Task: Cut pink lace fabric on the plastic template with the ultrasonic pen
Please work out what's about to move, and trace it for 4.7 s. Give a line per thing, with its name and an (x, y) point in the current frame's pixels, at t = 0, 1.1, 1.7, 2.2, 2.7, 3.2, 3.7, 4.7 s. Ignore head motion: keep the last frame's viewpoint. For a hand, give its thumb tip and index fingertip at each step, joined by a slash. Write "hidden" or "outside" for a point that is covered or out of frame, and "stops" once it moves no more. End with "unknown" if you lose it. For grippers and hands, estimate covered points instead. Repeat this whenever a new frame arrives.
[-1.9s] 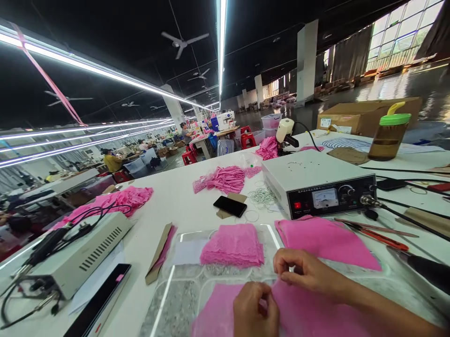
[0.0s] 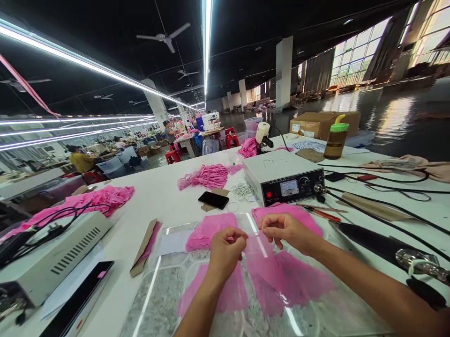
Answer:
sheer pink lace piece: (278, 267) (265, 282) (259, 281) (255, 278) (195, 279) (188, 290) (189, 288) (211, 274)
left hand: (243, 238)/(246, 239) (246, 259)/(245, 262) (233, 268)/(239, 271) (230, 278)/(240, 279) (188, 256)/(191, 259) (213, 313)/(223, 308) (223, 317)/(231, 315) (221, 270)/(227, 273)
right hand: (259, 230)/(264, 234) (248, 251)/(252, 255) (249, 259)/(250, 261) (252, 262)/(257, 266) (205, 245)/(208, 246) (229, 282)/(229, 287) (231, 276)/(234, 285) (268, 223)/(272, 223)

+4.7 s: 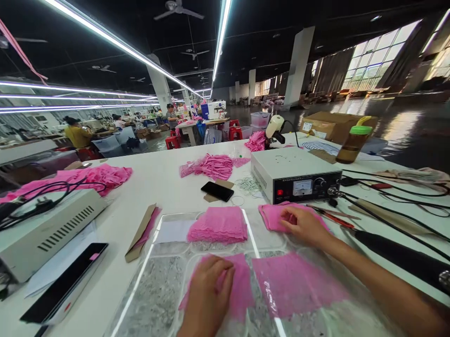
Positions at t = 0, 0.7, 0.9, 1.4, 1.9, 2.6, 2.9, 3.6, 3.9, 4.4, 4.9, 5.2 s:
sheer pink lace piece: (295, 284) (295, 284) (295, 284) (295, 284) (295, 284) (295, 284) (295, 284) (304, 300) (306, 300) (305, 302) (299, 301) (300, 303)
plain pink fabric piece: (292, 218) (283, 215) (282, 216) (298, 259) (292, 260) (290, 261) (292, 260) (307, 293) (308, 293) (306, 294) stops
left hand: (229, 267)/(235, 271) (264, 221)/(270, 213) (268, 220)/(274, 207) (269, 263)/(281, 270) (263, 259)/(277, 266) (261, 258)/(273, 264) (264, 256)/(271, 259) (269, 279)/(265, 262) (265, 280)/(266, 264) (262, 283)/(263, 266) (259, 281)/(260, 282) (259, 282)/(263, 283)
right hand: (278, 221)/(281, 222) (285, 214)/(288, 223) (290, 214)/(288, 221) (308, 280)/(298, 283) (318, 248)/(316, 252) (299, 239)/(295, 240) (322, 253)/(322, 256) (277, 261)/(263, 259) (276, 272)/(254, 268) (275, 266)/(272, 270) (278, 264)/(267, 262) (276, 264)/(270, 267)

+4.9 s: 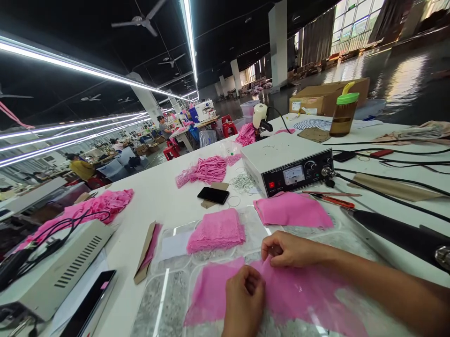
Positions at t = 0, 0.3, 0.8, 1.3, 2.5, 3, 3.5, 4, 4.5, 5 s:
plain pink fabric piece: (304, 290) (303, 292) (300, 290) (297, 286) (297, 275) stops
left hand: (260, 285)/(261, 285) (260, 286)/(264, 286) (259, 283)/(261, 289) (259, 281)/(259, 289) (277, 300)/(280, 279) (272, 300)/(274, 277) (283, 300)/(283, 271) (281, 305)/(283, 276) (286, 297)/(287, 271) (288, 304)/(285, 275)
right hand: (275, 264)/(266, 264) (272, 266)/(268, 269) (270, 257)/(268, 259) (273, 255)/(268, 252) (324, 260)/(321, 259) (323, 248)/(319, 246) (331, 257)/(313, 256) (345, 264)/(327, 264) (332, 260)/(330, 267) (294, 248)/(294, 252)

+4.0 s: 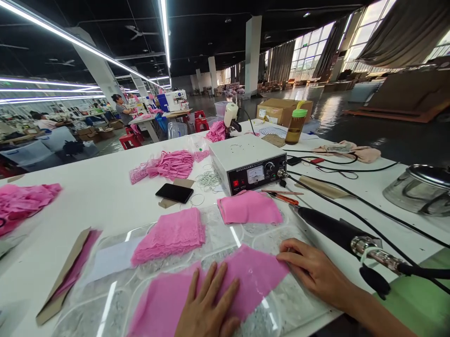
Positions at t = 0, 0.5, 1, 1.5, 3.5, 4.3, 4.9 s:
black ultrasonic cutting pen: (330, 229) (330, 229) (330, 229) (330, 229) (338, 229) (377, 243) (357, 240)
left hand: (234, 310)/(239, 278) (239, 300)/(242, 272) (240, 306)/(241, 276) (243, 307)/(240, 274) (256, 297)/(270, 285) (257, 298)/(274, 289) (255, 301)/(272, 290)
right hand: (290, 258)/(276, 260) (281, 256)/(279, 262) (250, 247)/(251, 250) (248, 242)/(248, 247) (312, 224)/(333, 205) (390, 231)/(366, 226) (359, 231)/(344, 232)

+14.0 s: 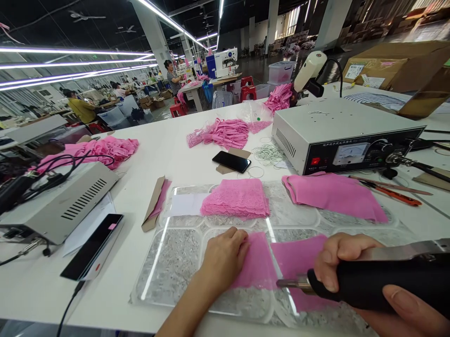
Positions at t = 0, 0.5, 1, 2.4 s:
black ultrasonic cutting pen: (380, 283) (385, 283) (405, 264) (371, 245)
left hand: (243, 241)/(246, 243) (251, 279)/(272, 278) (246, 275)/(271, 282) (240, 274)/(271, 283)
right hand: (388, 282)/(347, 257) (399, 288)/(353, 263) (377, 251)/(350, 233) (331, 231)/(321, 218)

